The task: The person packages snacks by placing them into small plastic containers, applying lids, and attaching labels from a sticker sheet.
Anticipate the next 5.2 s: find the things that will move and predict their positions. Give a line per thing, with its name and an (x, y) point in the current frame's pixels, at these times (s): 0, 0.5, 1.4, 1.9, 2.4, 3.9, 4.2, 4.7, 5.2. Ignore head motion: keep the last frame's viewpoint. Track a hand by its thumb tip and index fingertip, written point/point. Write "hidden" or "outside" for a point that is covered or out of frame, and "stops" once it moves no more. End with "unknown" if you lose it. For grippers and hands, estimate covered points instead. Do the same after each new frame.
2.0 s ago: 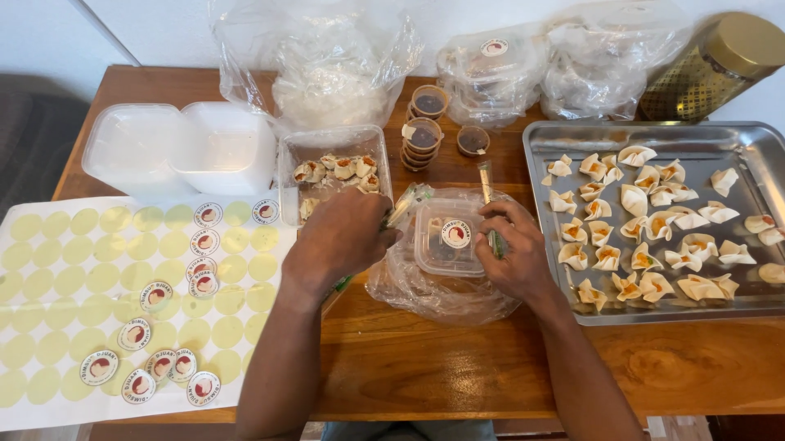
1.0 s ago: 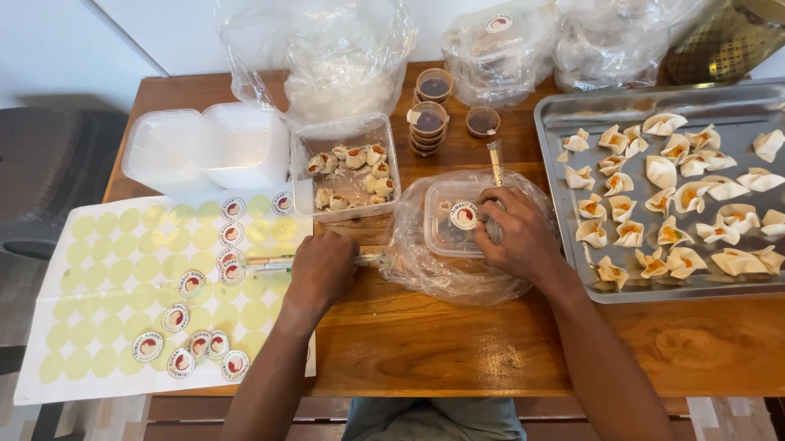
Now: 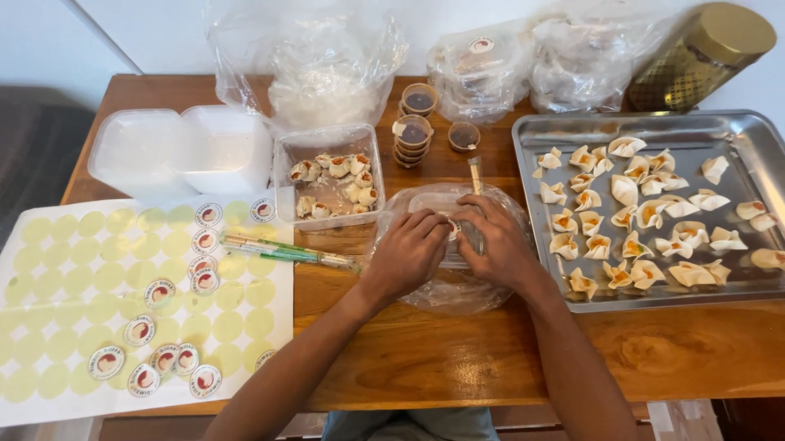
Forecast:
left hand: (446, 240)/(448, 233) (451, 269)/(443, 238) stops
right hand: (457, 235)/(452, 220) (449, 230)/(455, 227) (466, 218)/(454, 218) (459, 229)/(447, 219) (464, 231)/(459, 230) (450, 232)/(446, 219) (452, 232)/(444, 213) (452, 230)/(459, 231) (445, 235)/(459, 230)

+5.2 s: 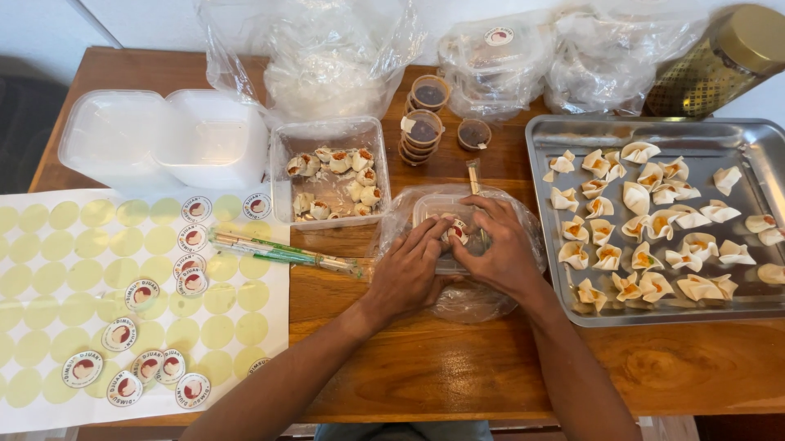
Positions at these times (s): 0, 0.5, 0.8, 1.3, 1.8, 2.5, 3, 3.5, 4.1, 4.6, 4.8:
right hand: (453, 241)/(469, 236) (466, 237)/(472, 235) (460, 226)/(471, 231) (451, 219)/(476, 239) (446, 238)/(477, 246) (453, 219)/(478, 243) (447, 229)/(477, 243) (455, 244)/(480, 251) (455, 217)/(480, 240) (464, 237)/(489, 249) (457, 242)/(483, 251)

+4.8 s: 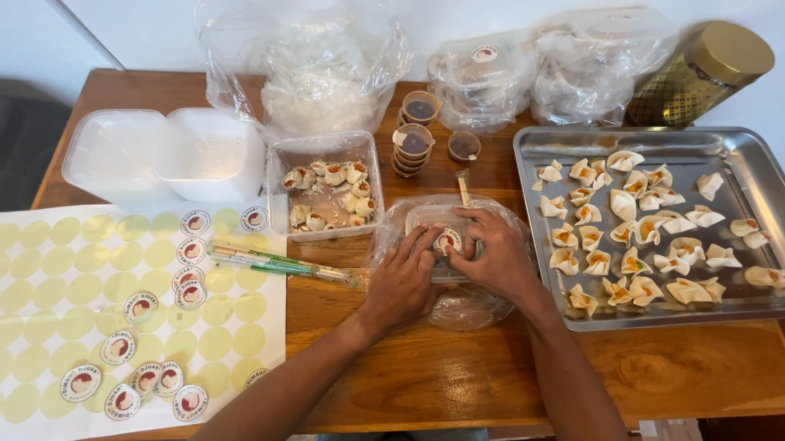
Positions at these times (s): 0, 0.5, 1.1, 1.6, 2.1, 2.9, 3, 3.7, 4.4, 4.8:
right hand: (447, 251)/(473, 259) (443, 228)/(465, 242) (446, 257)/(465, 253) (448, 228)/(464, 240) (461, 227)/(468, 225) (451, 245)/(461, 231) (451, 245)/(461, 231) (447, 221)/(461, 222) (447, 245)/(456, 227) (438, 240)/(458, 225)

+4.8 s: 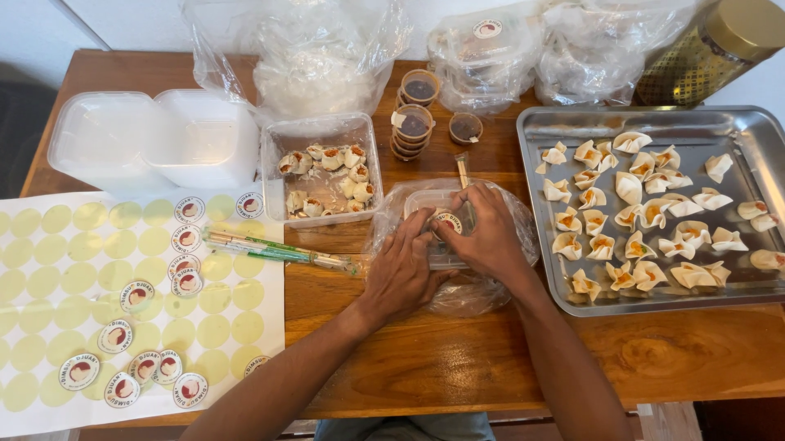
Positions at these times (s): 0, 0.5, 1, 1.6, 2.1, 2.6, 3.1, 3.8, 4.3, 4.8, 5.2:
single wrapped pair of chopsticks: (472, 216) (473, 216) (472, 218) (474, 222) (478, 220) (477, 223) (477, 223) (477, 223) (475, 212) (472, 205) (497, 162)
clear lidded container with round label: (439, 229) (439, 229) (444, 232) (447, 235) (447, 236) (445, 237) (445, 237) (448, 236) (454, 248) (458, 265) (456, 261)
left hand: (461, 272)/(431, 245) (459, 273)/(442, 238) (457, 276)/(449, 230) (459, 277)/(451, 230) (458, 279)/(453, 232) (459, 281)/(441, 237) (459, 277)/(437, 229) (456, 277)/(430, 221) (456, 293)/(428, 219) (461, 302)/(423, 223) (455, 297)/(429, 221)
right hand: (436, 227)/(457, 212) (446, 211)/(457, 210) (454, 218)/(456, 216) (460, 220)/(460, 223) (462, 222)/(462, 223) (502, 202)/(493, 200) (485, 222)/(478, 215) (513, 228)/(505, 190) (478, 215)/(479, 197) (478, 208)/(463, 187) (496, 175)/(485, 156)

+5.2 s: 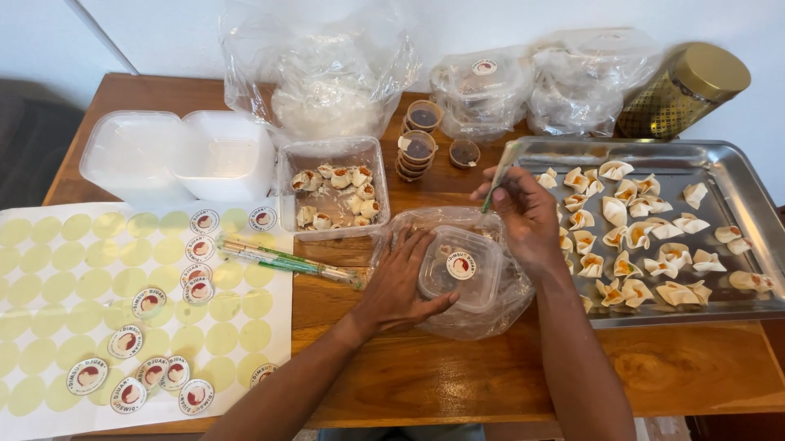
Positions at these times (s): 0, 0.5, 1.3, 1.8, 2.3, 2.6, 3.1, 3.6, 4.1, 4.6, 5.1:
single wrapped pair of chopsticks: (497, 180) (460, 229) (434, 255) (440, 254) (426, 254) (428, 261) (427, 265) (428, 261) (432, 239) hidden hidden
clear lidded container with round label: (460, 268) (462, 272) (460, 306) (460, 306) (460, 306) (460, 306) (460, 306) (454, 305) (450, 275) (453, 246) (444, 254)
clear plastic bag: (453, 274) (453, 274) (453, 297) (454, 290) (451, 297) (449, 299) (444, 302) (447, 290) (447, 267) (450, 245) (441, 259)
left hand: (458, 304)/(434, 234) (449, 279)/(428, 242) (395, 260)/(391, 246) (414, 286)/(410, 253) (384, 270)/(387, 270) (397, 254)/(386, 246) (389, 262)/(379, 259) (394, 266)/(393, 252) (390, 265)/(380, 216) (433, 300)/(440, 292) (423, 308)/(425, 319)
right hand: (496, 191)/(486, 175) (467, 229)/(449, 229) (462, 253)/(447, 256) (441, 265)/(425, 253) (435, 262)/(416, 252) (438, 263)/(420, 257) (432, 270)/(419, 258) (427, 289)/(423, 262) (436, 282)/(438, 242) (444, 261)/(449, 223) (444, 286)/(431, 238)

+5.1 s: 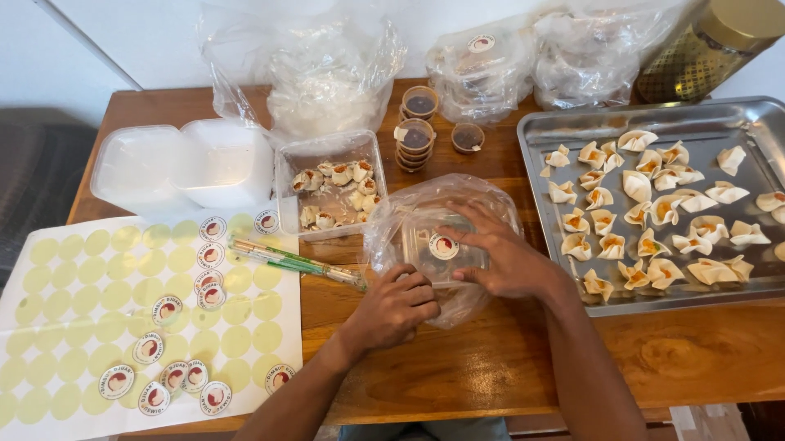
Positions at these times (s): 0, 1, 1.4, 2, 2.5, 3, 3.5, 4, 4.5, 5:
clear lidded container with round label: (444, 246) (446, 253) (446, 255) (447, 254) (446, 254) (442, 254) (448, 255) (453, 257) (458, 265) (454, 258)
clear plastic bag: (444, 250) (453, 260) (457, 261) (457, 260) (457, 260) (458, 260) (458, 260) (462, 259) (471, 237) (462, 236)
left hand: (427, 302)/(431, 313) (427, 305)/(428, 304) (426, 304)/(428, 304) (427, 306)/(430, 304) (428, 306)/(431, 303) (428, 306)/(430, 304) (429, 303)/(431, 305) (385, 258)/(380, 254) (445, 126)/(457, 142) (428, 148)/(424, 150)
right hand: (447, 278)/(432, 229) (488, 229)/(475, 224) (499, 238)/(490, 218) (505, 228)/(481, 220) (499, 209)/(489, 200) (454, 246)/(450, 242) (452, 253)/(461, 251) (449, 259)/(461, 250) (447, 225)/(439, 242) (442, 233)/(438, 234)

